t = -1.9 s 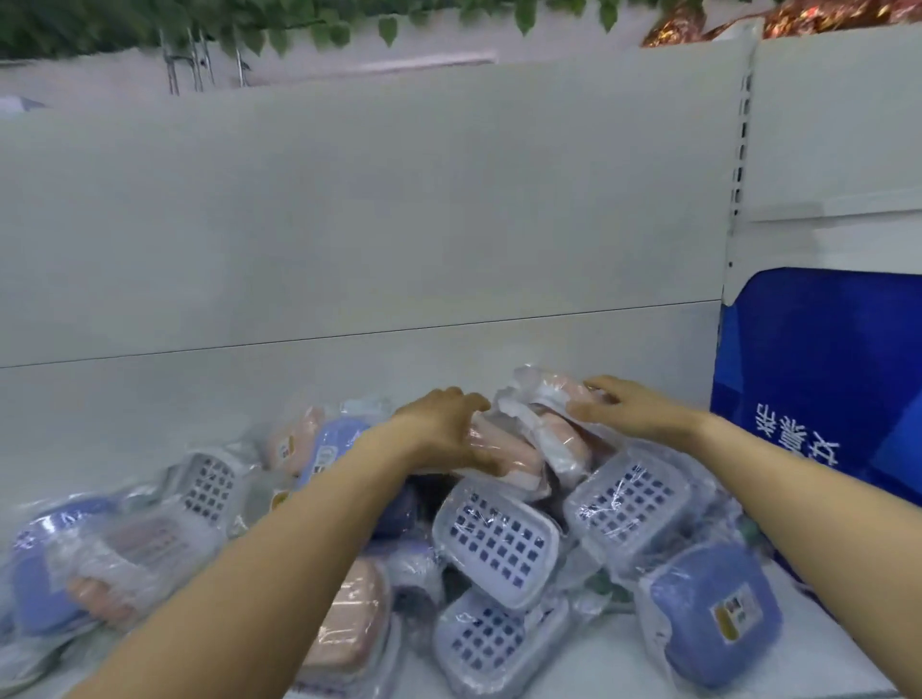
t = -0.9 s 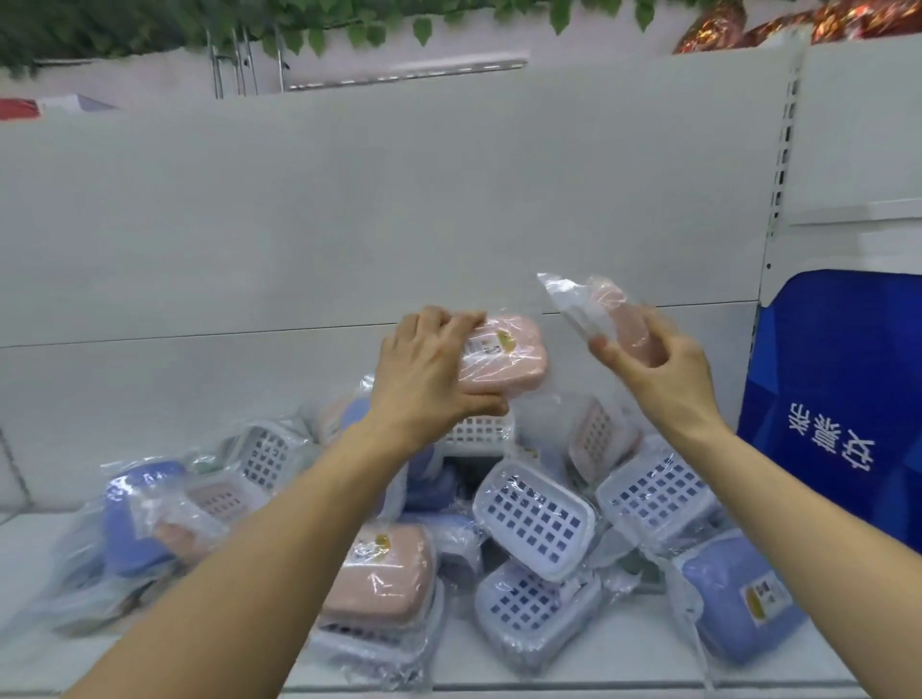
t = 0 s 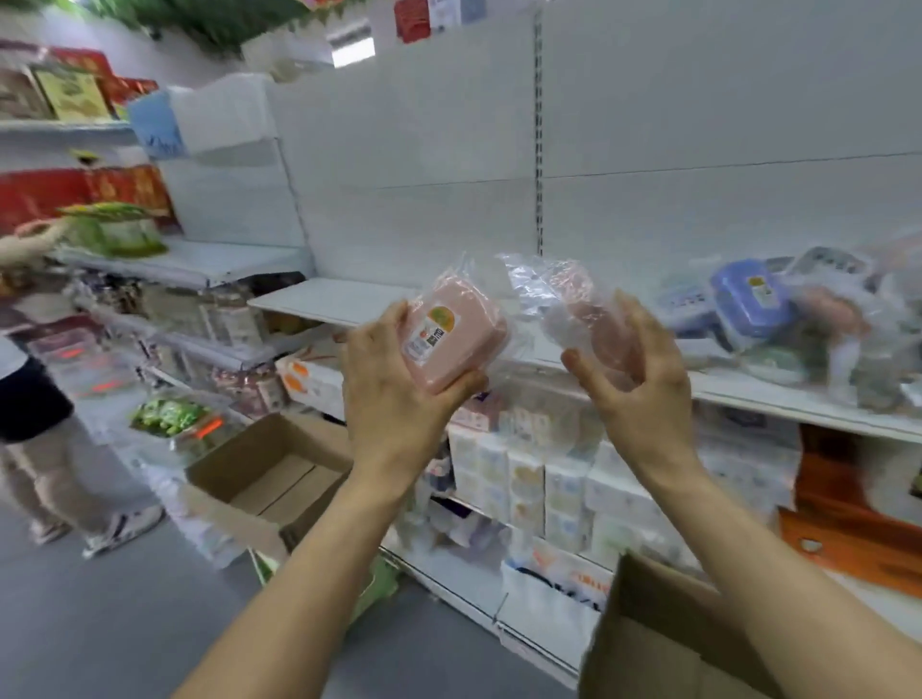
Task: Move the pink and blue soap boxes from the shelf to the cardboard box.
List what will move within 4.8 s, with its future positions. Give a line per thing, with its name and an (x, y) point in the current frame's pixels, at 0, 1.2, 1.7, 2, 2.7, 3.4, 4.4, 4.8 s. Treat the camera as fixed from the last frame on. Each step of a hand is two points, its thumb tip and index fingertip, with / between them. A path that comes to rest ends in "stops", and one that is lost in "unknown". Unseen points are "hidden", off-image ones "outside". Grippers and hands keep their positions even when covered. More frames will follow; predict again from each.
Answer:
pink soap box in plastic wrap: (451, 331) (221, 394) (246, 460) (259, 490) (251, 494) stops
pink soap box in plastic wrap: (598, 334) (268, 396) (278, 468) (291, 501) hidden hidden hidden hidden
blue soap box with white grid base: hidden hidden hidden hidden hidden (440, 600) outside outside
left hand: (478, 375)/(398, 303) (223, 396)/(210, 388) (246, 462)/(245, 449) (260, 494)/(260, 478) (253, 421)/(272, 407) (358, 520)/(388, 486) (591, 610)/(597, 561) (590, 618)/(594, 561)
right hand: (562, 352)/(613, 295) (249, 397)/(279, 387) (267, 465)/(289, 457) (277, 509)/(295, 489) (270, 431)/(295, 427) (390, 597)/(429, 585) outside outside

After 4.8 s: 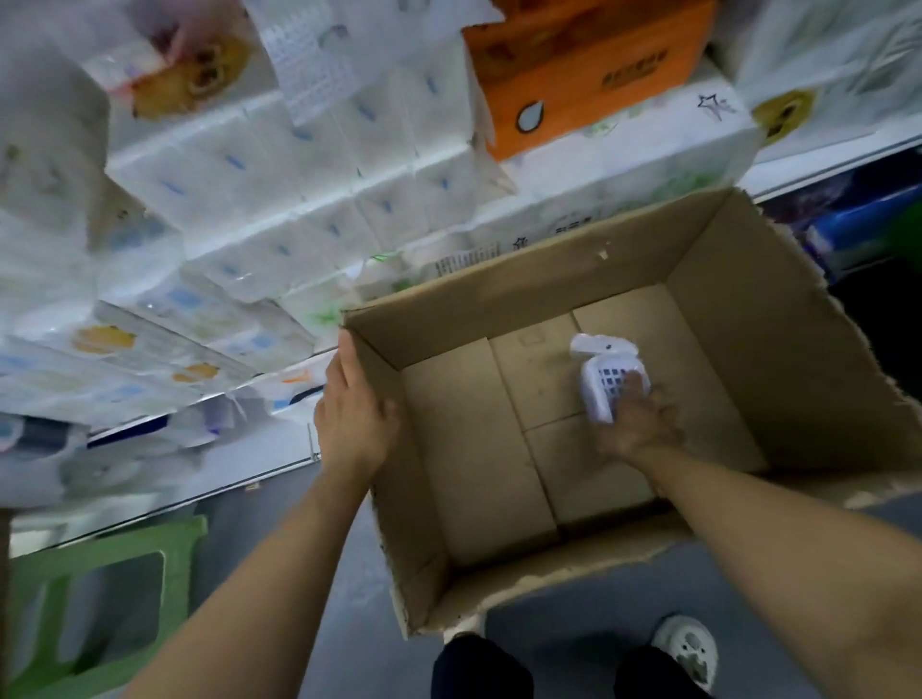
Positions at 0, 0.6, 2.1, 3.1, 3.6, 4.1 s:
blue soap box with white grid base: (612, 383) outside hidden hidden hidden hidden
left hand: (384, 404)/(340, 334) outside/(687, 140) unknown
right hand: (587, 424)/(629, 372) outside unknown

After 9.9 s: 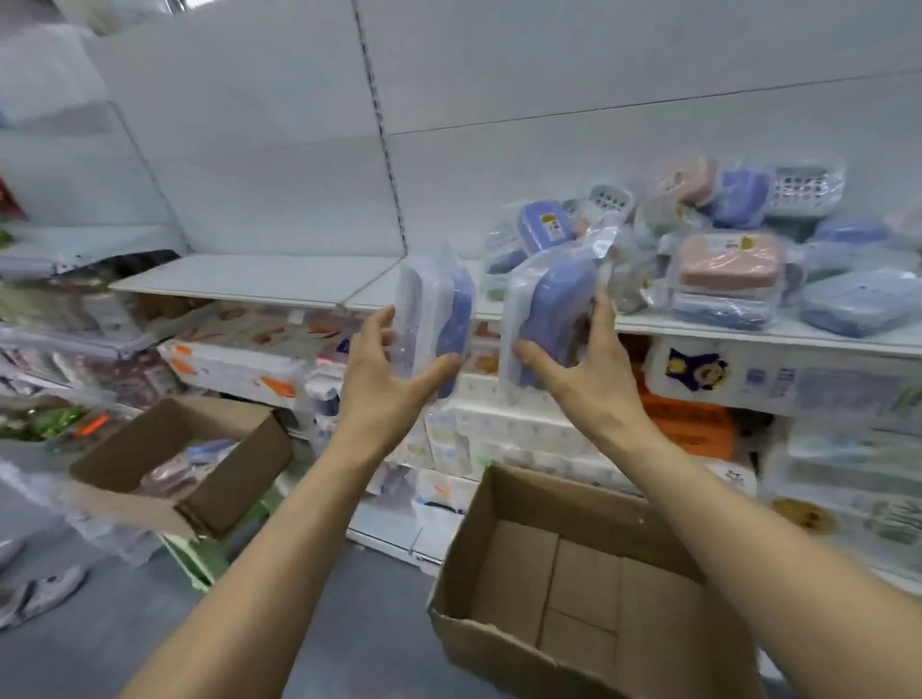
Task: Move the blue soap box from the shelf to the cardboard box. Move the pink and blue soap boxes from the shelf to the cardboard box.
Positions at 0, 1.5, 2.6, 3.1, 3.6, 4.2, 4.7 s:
blue soap box with white grid base: (434, 320) (87, 355) (153, 480) (103, 446) hidden hidden hidden
blue soap box with yellow label: (553, 311) (122, 356) (167, 486) (123, 453) hidden hidden hidden
left hand: (458, 356)/(400, 305) (91, 362)/(100, 363) (145, 491)/(154, 480) (134, 422)/(157, 419) (101, 318)/(137, 296) (206, 335)/(251, 293) (476, 306)/(492, 252)
right hand: (517, 343)/(586, 269) (107, 358)/(159, 346) (154, 482)/(185, 492) (139, 432)/(166, 437) (119, 334)/(139, 315) (231, 340)/(263, 300) (527, 325)/(570, 277)

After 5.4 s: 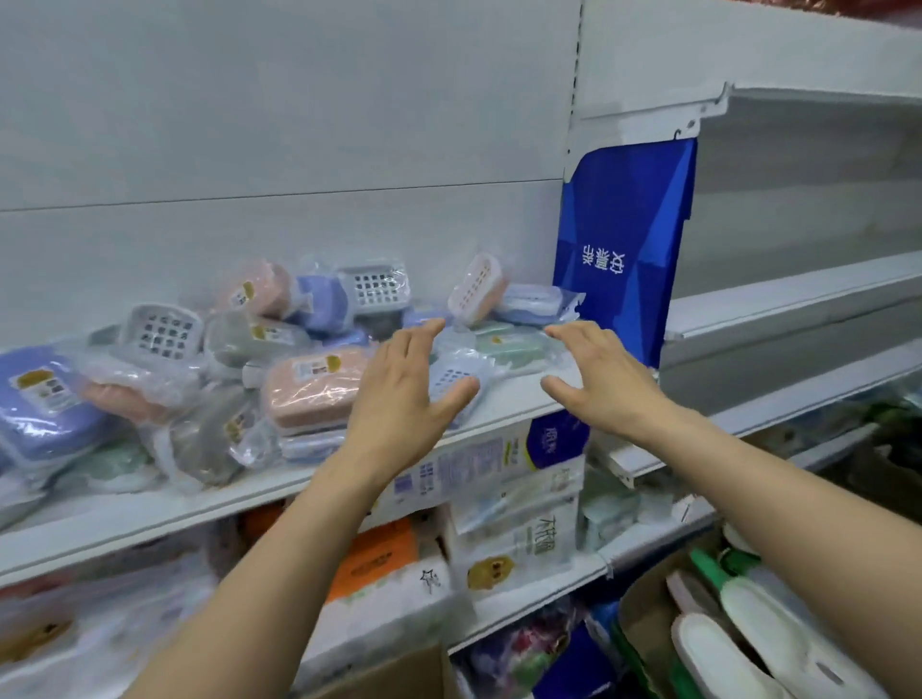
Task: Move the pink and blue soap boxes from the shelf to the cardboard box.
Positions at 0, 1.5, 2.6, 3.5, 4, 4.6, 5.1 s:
pink soap box with white grid base: (477, 288) (508, 226) hidden hidden hidden outside hidden
blue soap box with white grid base: (532, 303) (543, 261) hidden hidden hidden outside hidden
left hand: (473, 375)/(444, 314) (509, 254)/(491, 241) unknown
right hand: (545, 373)/(547, 322) (540, 282)/(554, 249) unknown

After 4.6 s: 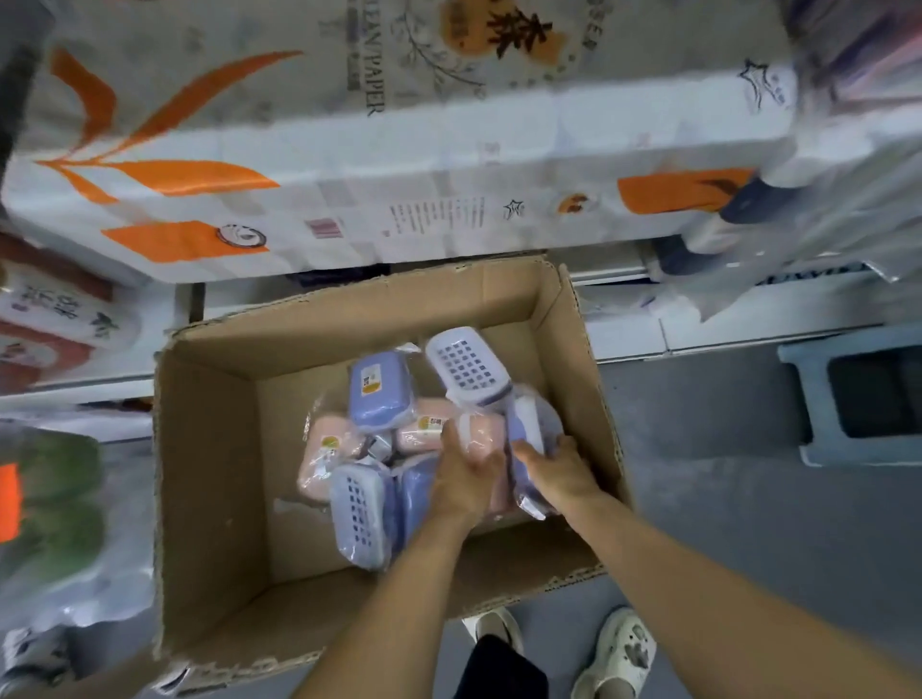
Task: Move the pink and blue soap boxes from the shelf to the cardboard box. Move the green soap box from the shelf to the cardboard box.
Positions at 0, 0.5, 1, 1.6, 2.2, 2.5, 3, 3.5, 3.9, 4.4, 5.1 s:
pink soap box with white grid base: (483, 454) (522, 531) hidden hidden hidden hidden hidden hidden hidden hidden hidden
blue soap box with white grid base: (534, 444) (573, 492) hidden hidden hidden hidden hidden hidden hidden hidden hidden
left hand: (500, 449)/(463, 418) (560, 455)/(508, 392) unknown
right hand: (512, 438)/(553, 438) (573, 445)/(574, 423) unknown

